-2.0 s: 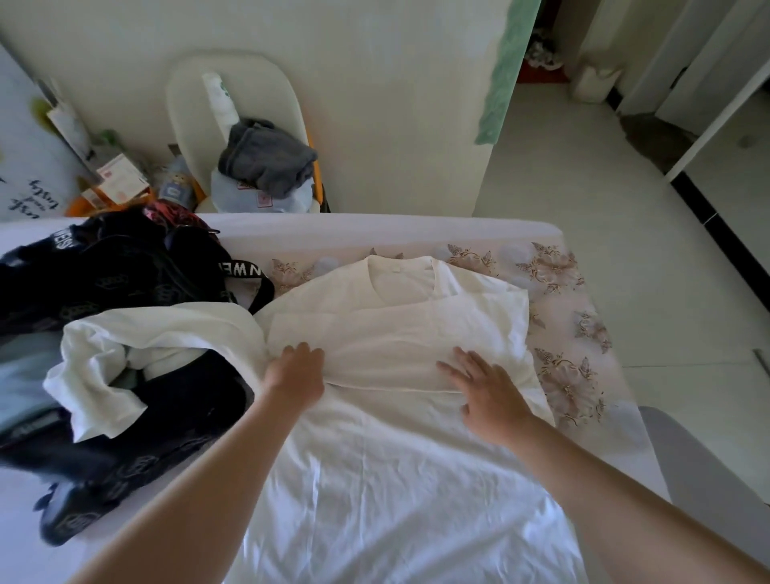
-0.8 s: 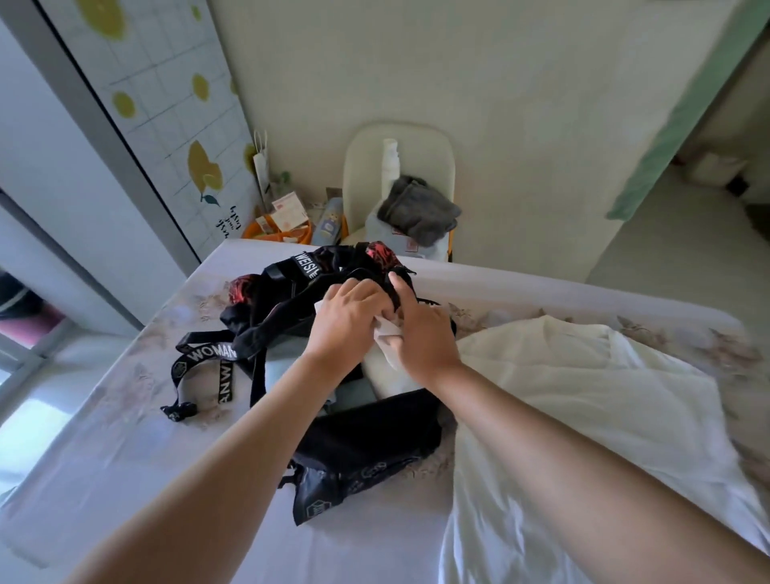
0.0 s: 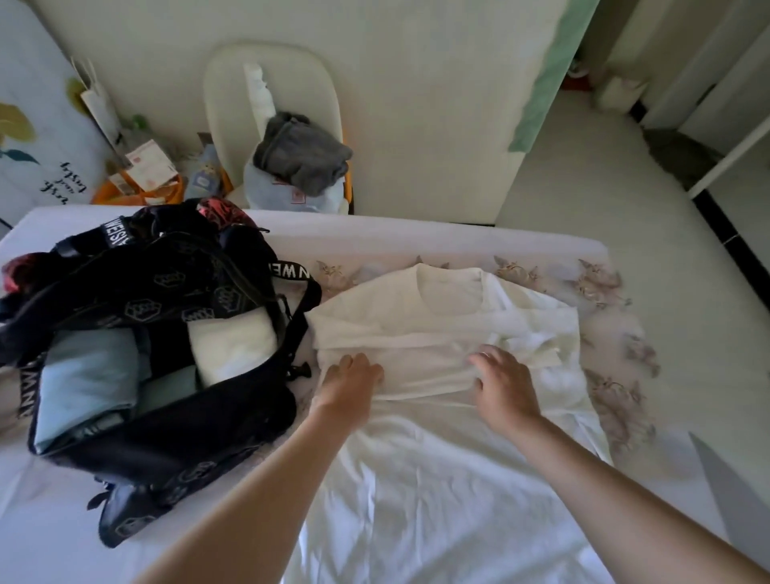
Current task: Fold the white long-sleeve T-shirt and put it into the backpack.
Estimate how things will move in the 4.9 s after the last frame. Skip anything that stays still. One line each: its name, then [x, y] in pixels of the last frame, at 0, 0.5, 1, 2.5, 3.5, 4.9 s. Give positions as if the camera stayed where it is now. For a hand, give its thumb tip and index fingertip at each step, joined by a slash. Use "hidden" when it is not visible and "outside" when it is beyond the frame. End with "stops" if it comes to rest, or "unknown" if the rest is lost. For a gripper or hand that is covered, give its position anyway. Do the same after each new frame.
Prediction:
white long-sleeve T-shirt: [445, 421] [443, 409] [437, 395] [462, 411] [465, 415] [458, 521]
left hand: [358, 395]/[379, 379] [320, 343]/[328, 325] [338, 320]/[343, 314] [433, 327]/[422, 332] [344, 408]/[367, 394] outside
right hand: [481, 387]/[469, 365] [375, 332]/[371, 330] [387, 322]/[382, 321] [553, 364]/[555, 369] [556, 387]/[552, 381] outside

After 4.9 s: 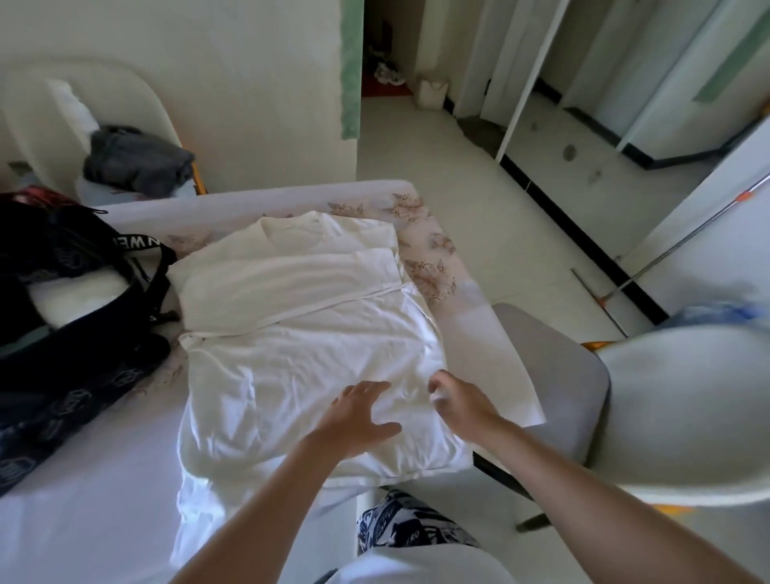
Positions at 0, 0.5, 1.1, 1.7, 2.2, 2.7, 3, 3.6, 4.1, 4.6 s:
white long-sleeve T-shirt: [313, 361] [289, 355] [305, 286] [306, 278] [310, 306] [324, 339] [323, 316] [316, 308] [301, 311] [314, 315]
left hand: [399, 424]/[389, 378] [392, 359]/[372, 339] [285, 226]/[292, 217] [301, 338]/[292, 289] [295, 357]/[294, 354] [325, 314]/[331, 296] [302, 294]/[318, 286] [307, 325]/[307, 321] [196, 299]/[202, 311] [221, 306]/[239, 311]
right hand: [440, 398]/[428, 391] [382, 331]/[378, 332] [389, 219]/[379, 224] [363, 324]/[334, 285] [383, 319]/[375, 324] [396, 294]/[372, 291] [389, 255]/[392, 265] [327, 307]/[305, 293] [284, 290]/[294, 273] [321, 276]/[306, 272]

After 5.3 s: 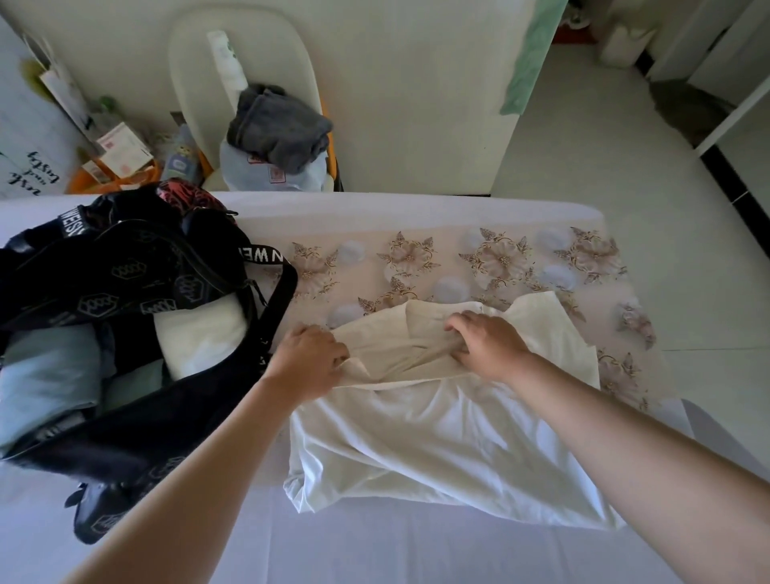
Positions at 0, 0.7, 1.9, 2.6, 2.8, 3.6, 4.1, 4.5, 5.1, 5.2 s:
white long-sleeve T-shirt: [445, 415] [449, 405] [438, 404] [420, 442] [421, 443] [442, 465] [449, 458] [464, 456] [439, 479] [418, 485]
left hand: [348, 364]/[344, 355] [347, 344]/[357, 317] [322, 449]/[303, 466] [326, 525]/[350, 482] [393, 525]/[388, 481] [411, 565]/[418, 553] [460, 405]/[458, 363] [570, 409]/[626, 405] [474, 358]/[485, 379] [416, 368]/[440, 376]
right hand: [456, 349]/[454, 334] [488, 339]/[476, 330] [442, 463]/[446, 436] [544, 509]/[541, 477] [601, 501]/[603, 502] [623, 541]/[644, 512] [577, 467]/[566, 422] [572, 468]/[591, 429] [549, 480]/[557, 461] [495, 502]/[497, 469]

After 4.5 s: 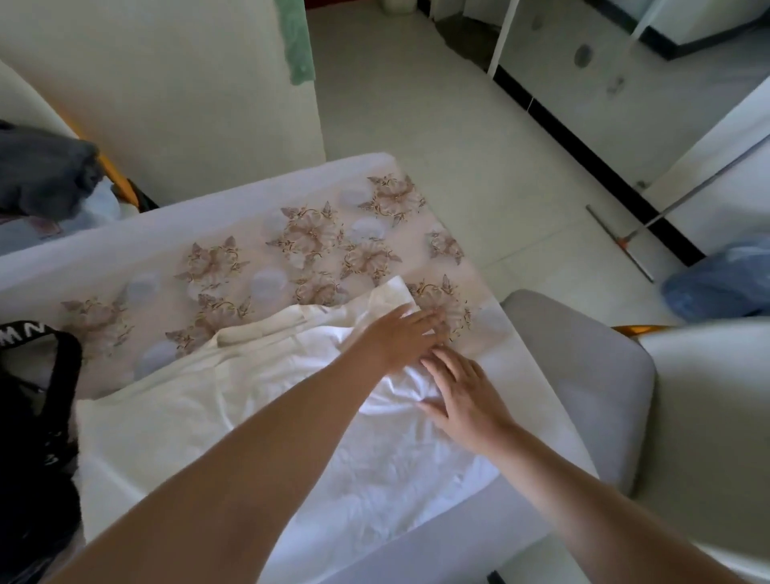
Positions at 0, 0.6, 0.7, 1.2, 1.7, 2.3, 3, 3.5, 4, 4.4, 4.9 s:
white long-sleeve T-shirt: [325, 440] [278, 484] [256, 503] [244, 481] [248, 460] [274, 406] [244, 425] [227, 467] [234, 476] [283, 429] [295, 424]
left hand: [408, 348]/[449, 323] [265, 350]/[290, 364] [220, 385]/[249, 381] [264, 474]/[244, 420] [255, 380]/[237, 342] [280, 393]/[269, 351] [155, 552]/[162, 542] [112, 543]/[116, 543] [140, 536]/[137, 495] [293, 473]/[305, 462] [296, 493]/[282, 426]
right hand: [419, 401]/[427, 357] [382, 428]/[389, 406] [324, 481]/[328, 445] [298, 503]/[274, 445] [314, 377]/[304, 337] [311, 389]/[292, 362] [224, 510]/[222, 465] [99, 457]/[28, 476] [141, 400]/[133, 424] [351, 382]/[335, 389] [308, 370]/[299, 352]

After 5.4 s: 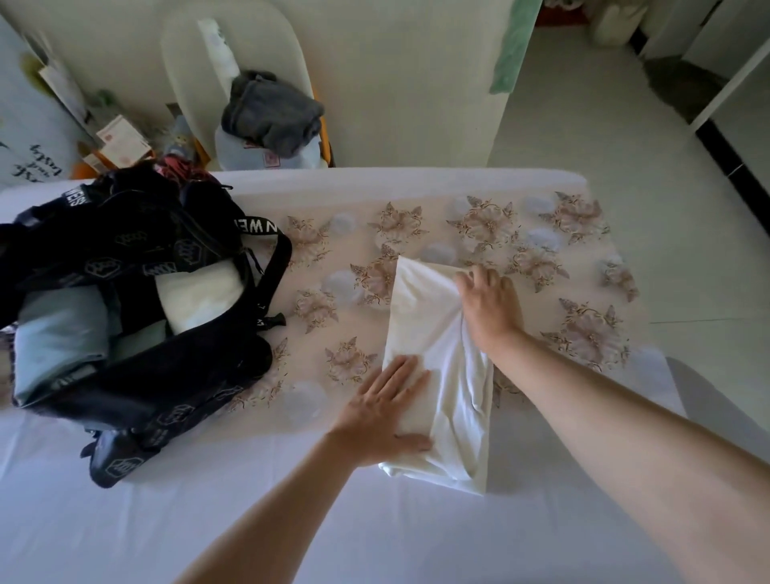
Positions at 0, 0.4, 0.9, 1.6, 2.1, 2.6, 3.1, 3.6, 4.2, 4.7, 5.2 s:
white long-sleeve T-shirt: [439, 373] [437, 377] [432, 393] [433, 390] [445, 382] [444, 350] [443, 351] [452, 373] [455, 350] [435, 346] [437, 364]
left hand: [430, 441]/[425, 368] [396, 472]/[390, 458] [369, 483]/[367, 486] [389, 495]/[405, 431] [399, 396]/[392, 404] [446, 410]/[448, 354] [446, 408]/[431, 349] [438, 379]/[430, 342] [447, 319]/[446, 302] [426, 320]/[390, 307] [428, 361]/[417, 342]
right hand: [485, 312]/[469, 292] [446, 414]/[444, 394] [459, 418]/[472, 431] [457, 479]/[444, 433] [479, 443]/[479, 401] [484, 334]/[494, 344] [450, 408]/[459, 348] [468, 382]/[481, 353] [470, 323]/[469, 306] [455, 332]/[449, 306] [450, 360]/[447, 323]

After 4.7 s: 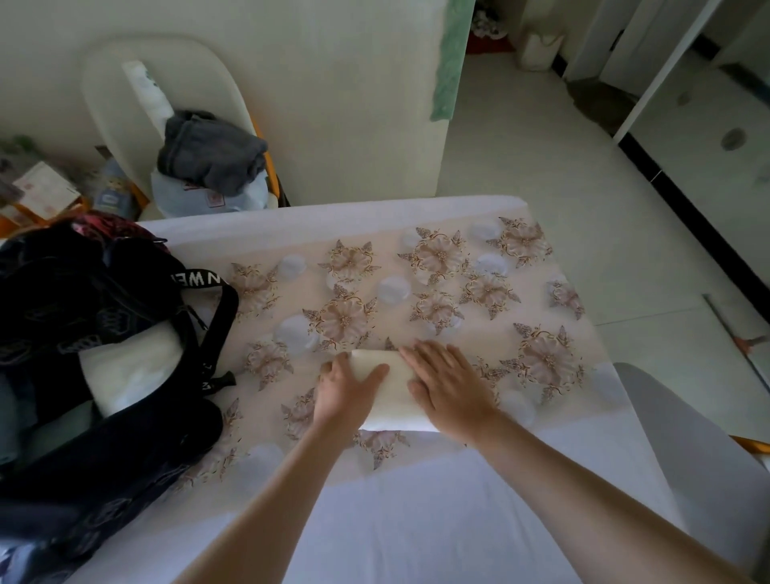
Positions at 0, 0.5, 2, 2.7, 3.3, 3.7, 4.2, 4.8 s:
white long-sleeve T-shirt: [395, 391] [398, 411] [180, 401] [71, 408] [71, 397] [34, 396] [76, 397] [76, 397]
black and red backpack: [90, 385] [90, 385] [90, 385] [96, 393] [74, 395] [73, 399] [71, 399] [57, 401]
left hand: [383, 365]/[346, 353] [387, 411]/[376, 388] [143, 435]/[139, 363] outside/[26, 335] outside outside outside outside
right hand: [413, 375]/[406, 347] [411, 407]/[404, 367] [166, 437]/[169, 360] outside/[38, 334] outside/[92, 330] [2, 458]/outside outside [47, 341]/[26, 343]

